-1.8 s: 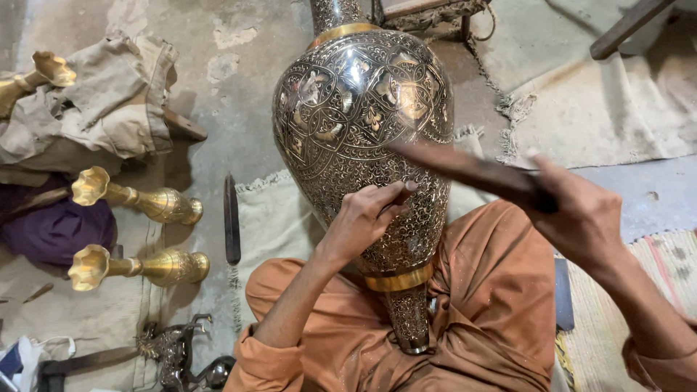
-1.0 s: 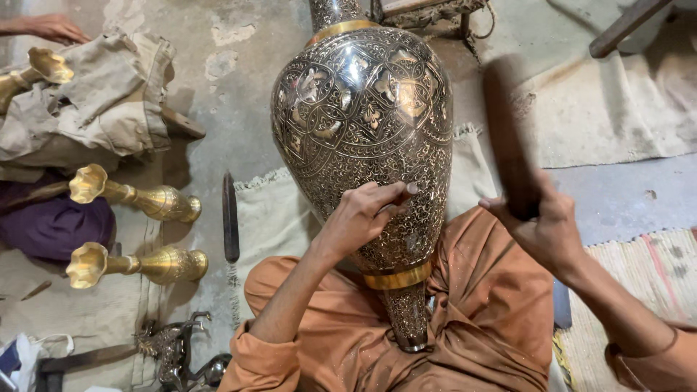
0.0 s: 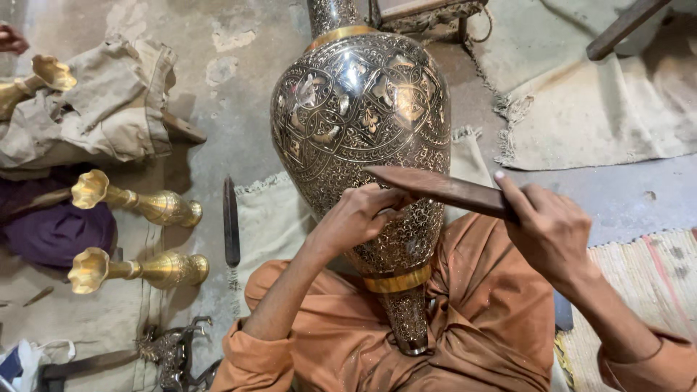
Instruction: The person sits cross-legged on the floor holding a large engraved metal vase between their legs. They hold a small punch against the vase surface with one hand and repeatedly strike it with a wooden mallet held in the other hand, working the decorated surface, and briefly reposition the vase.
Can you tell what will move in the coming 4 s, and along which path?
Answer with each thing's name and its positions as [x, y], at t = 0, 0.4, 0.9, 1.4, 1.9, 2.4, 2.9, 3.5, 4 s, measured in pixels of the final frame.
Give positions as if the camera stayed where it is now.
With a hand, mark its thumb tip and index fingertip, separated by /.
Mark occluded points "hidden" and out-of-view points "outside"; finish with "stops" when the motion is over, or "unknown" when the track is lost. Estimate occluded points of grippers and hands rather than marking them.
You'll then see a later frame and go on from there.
dark wooden mallet stick: [449, 193] [470, 191] [513, 177] [495, 207] [508, 205] [614, 154] [488, 184] [545, 145] [472, 180]
small metal punch: [404, 200] [404, 205] [406, 199] [370, 185] [400, 198] [400, 195] [400, 198] [402, 190] [403, 189]
left hand: [393, 210]/[412, 191] [398, 215]/[410, 196] [404, 212]/[412, 189] [387, 199]/[384, 177] [398, 210]/[410, 188] [397, 209]/[410, 186] [401, 206]/[411, 185] [397, 205]/[409, 177] [396, 206]/[414, 177]
right hand: [502, 209]/[512, 177] [507, 224]/[513, 188] [530, 206]/[552, 184] [522, 241]/[536, 213] [527, 242]/[544, 215] [526, 196]/[556, 168] [517, 216]/[529, 185] [517, 198]/[548, 172] [511, 193]/[530, 166]

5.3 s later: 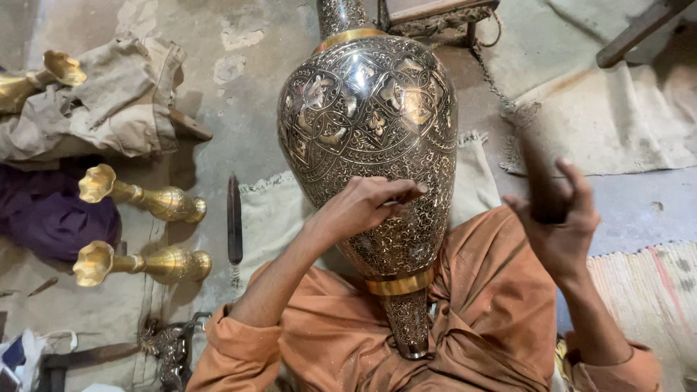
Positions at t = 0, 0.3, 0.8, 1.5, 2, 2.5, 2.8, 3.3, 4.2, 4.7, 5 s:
dark wooden mallet stick: [539, 169] [516, 181] [461, 196] [472, 201] [558, 174] [508, 199] [484, 196] [469, 161] [430, 155] [463, 106] [511, 69]
small metal punch: [412, 194] [413, 195] [411, 198] [416, 199] [418, 199] [405, 185] [400, 185] [374, 193] [376, 196] [379, 194] [381, 191]
left hand: [405, 211]/[423, 186] [403, 211]/[421, 185] [404, 210]/[423, 188] [404, 210]/[428, 194] [407, 207]/[435, 191] [402, 193]/[415, 176] [409, 200]/[410, 172] [394, 193]/[386, 176] [396, 196]/[385, 181] [395, 192]/[390, 176] [395, 193]/[392, 175]
right hand: [509, 199]/[553, 164] [510, 202]/[548, 167] [501, 211]/[523, 183] [503, 217]/[521, 192] [499, 208]/[536, 182] [515, 228]/[538, 198] [518, 233]/[525, 197] [544, 165]/[527, 143] [493, 158]/[478, 115] [491, 154]/[494, 93] [492, 157]/[505, 97]

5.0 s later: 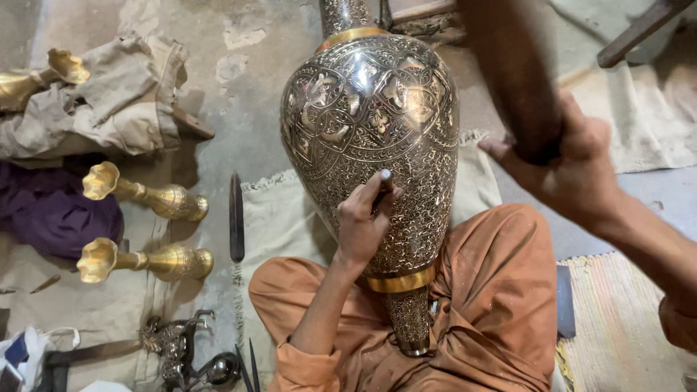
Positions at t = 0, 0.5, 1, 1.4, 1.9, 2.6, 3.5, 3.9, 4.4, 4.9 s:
dark wooden mallet stick: [512, 68] [419, 162] [459, 115] [476, 128] [538, 109] [490, 152] [478, 109] [458, 97] [446, 156] [467, 149]
small metal punch: [382, 189] [381, 195] [391, 185] [395, 184] [398, 183] [366, 178] [381, 199] [382, 197] [384, 194] [388, 192]
right hand: [493, 155]/[505, 96] [475, 169]/[468, 120] [493, 174]/[483, 123] [496, 178]/[501, 124] [506, 171]/[539, 134] [518, 198]/[533, 155] [530, 148]/[537, 107] [496, 164]/[500, 123] [513, 162]/[508, 121] [504, 168]/[509, 125]

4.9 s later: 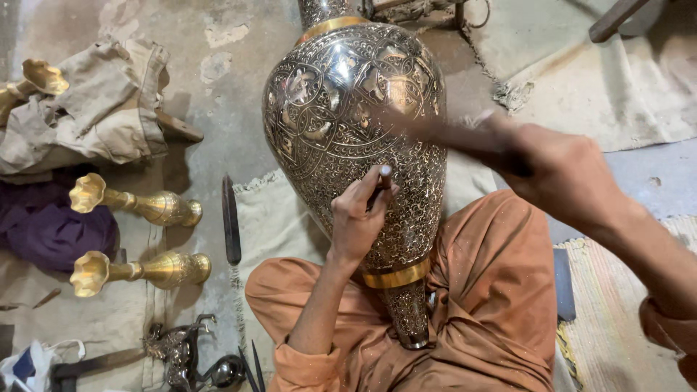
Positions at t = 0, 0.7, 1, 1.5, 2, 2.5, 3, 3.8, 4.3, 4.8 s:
dark wooden mallet stick: [457, 137] [444, 154] [438, 160] [563, 77] [465, 136] [456, 157] [570, 82] [451, 158] [584, 91] [505, 147]
small metal punch: [380, 185] [383, 187] [383, 189] [388, 179] [391, 178] [393, 180] [395, 176] [396, 177] [400, 175] [406, 179]
left hand: [392, 188]/[385, 162] [396, 186]/[397, 167] [392, 187]/[390, 177] [389, 190]/[388, 162] [391, 189]/[391, 161] [393, 192]/[396, 167] [397, 190]/[403, 162] [397, 189]/[401, 171] [394, 189]/[405, 160] [393, 190]/[409, 167]
right hand: [496, 154]/[499, 110] [520, 154]/[502, 125] [517, 158]/[507, 132] [508, 156]/[533, 116] [512, 154]/[523, 113] [497, 167]/[510, 122] [513, 153]/[551, 116] [510, 167]/[512, 140] [514, 169]/[548, 126] [509, 197]/[527, 157]

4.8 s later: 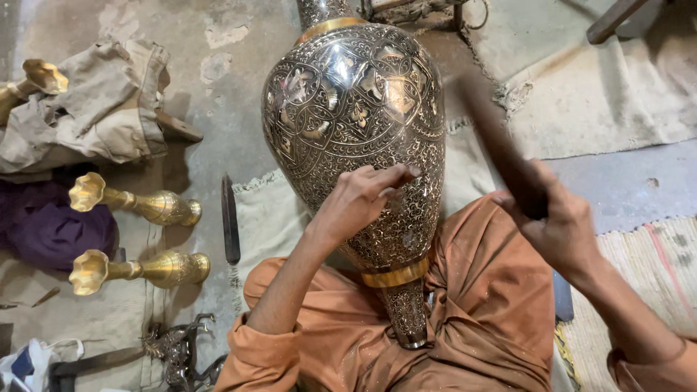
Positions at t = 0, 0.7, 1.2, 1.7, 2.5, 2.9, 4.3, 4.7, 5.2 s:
dark wooden mallet stick: [503, 147] [518, 194] [520, 202] [543, 177] [483, 191] [521, 179] [480, 190] [574, 151] [496, 176]
small metal punch: [405, 179] [413, 184] [423, 185] [424, 187] [426, 186] [428, 186] [424, 185] stops
left hand: [392, 190]/[408, 167] [407, 202]/[421, 172] [412, 202]/[431, 178] [411, 197]/[432, 180] [400, 191]/[433, 180] [408, 196]/[434, 176] [404, 189]/[429, 179] [410, 199]/[430, 175] [409, 196]/[431, 174]
right hand: [507, 197]/[525, 158] [503, 250]/[535, 219] [521, 248]/[553, 218] [514, 224]/[555, 196] [510, 221]/[540, 194] [516, 220]/[550, 194] [506, 224]/[528, 187] [511, 208]/[562, 174] [511, 209]/[542, 179]

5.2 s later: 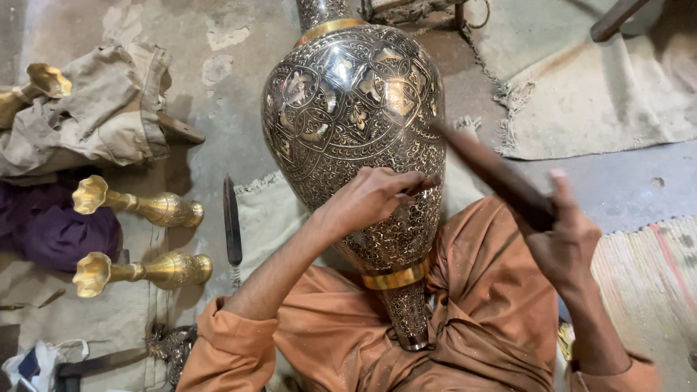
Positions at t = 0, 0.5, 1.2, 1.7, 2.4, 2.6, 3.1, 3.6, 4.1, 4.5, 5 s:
dark wooden mallet stick: [498, 176] [478, 187] [525, 181] [570, 166] [470, 191] [594, 185] [565, 173] [506, 187] [516, 198] [479, 201] [511, 202]
left hand: [409, 197]/[432, 175] [407, 195]/[432, 180] [408, 200]/[437, 180] [408, 199]/[436, 181] [406, 195]/[434, 185] [405, 201]/[429, 187] [408, 194]/[435, 181] [404, 195]/[429, 182] [406, 197]/[437, 187] [404, 198]/[427, 191] [415, 192]/[429, 165]
right hand: [513, 209]/[545, 180] [494, 214]/[526, 188] [507, 208]/[550, 178] [503, 214]/[542, 182] [494, 219]/[524, 188] [506, 214]/[547, 188] [503, 215]/[548, 191] [497, 217]/[534, 193] [493, 221]/[528, 192] [499, 223]/[524, 194] [494, 241]/[517, 224]

